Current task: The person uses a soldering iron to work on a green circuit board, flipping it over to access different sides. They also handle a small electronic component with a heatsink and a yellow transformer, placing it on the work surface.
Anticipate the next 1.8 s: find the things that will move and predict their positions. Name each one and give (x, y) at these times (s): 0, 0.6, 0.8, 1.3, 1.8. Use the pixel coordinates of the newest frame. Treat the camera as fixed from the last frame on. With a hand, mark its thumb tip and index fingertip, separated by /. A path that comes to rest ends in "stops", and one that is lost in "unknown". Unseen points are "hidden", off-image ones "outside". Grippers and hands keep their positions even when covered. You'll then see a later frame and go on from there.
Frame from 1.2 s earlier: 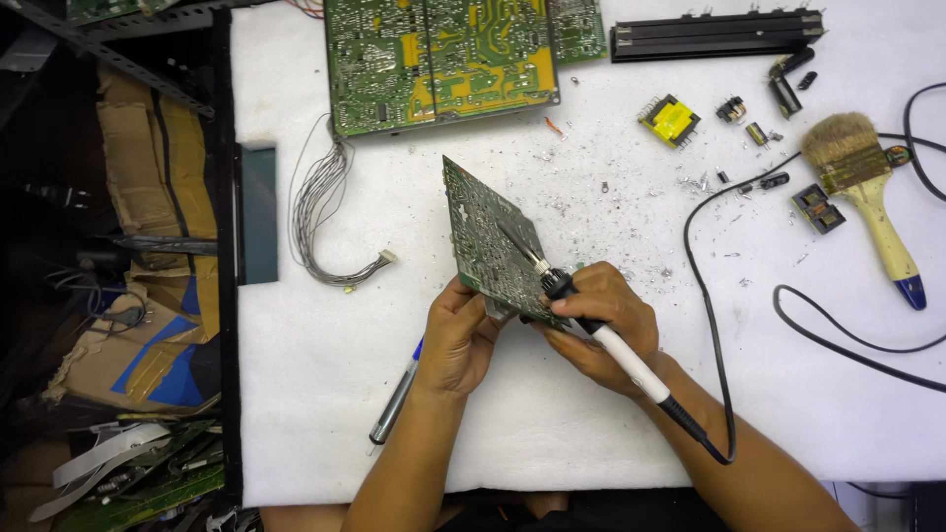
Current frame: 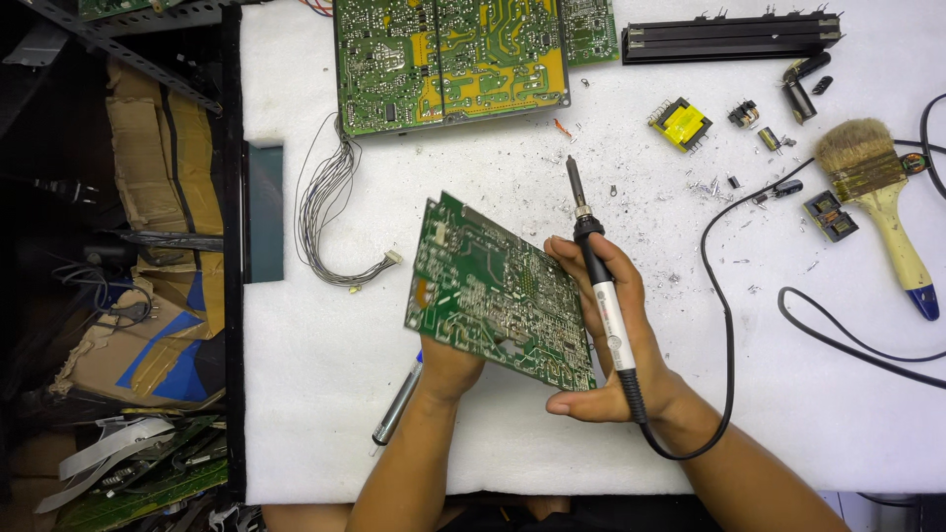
green circuit board: (500, 293) (494, 310) (481, 281) (510, 274) (557, 249)
black and white soldering iron: (603, 290) (593, 298) (599, 292) (596, 307) (655, 287)
left hand: (514, 308)/(487, 268) (496, 268)/(475, 227) (496, 295)/(478, 254) (524, 305)/(472, 265) (503, 305)/(497, 263)
right hand: (545, 424)/(592, 249) (539, 436)/(581, 267) (537, 385)/(585, 255) (559, 328)/(564, 304) (616, 293)/(625, 281)

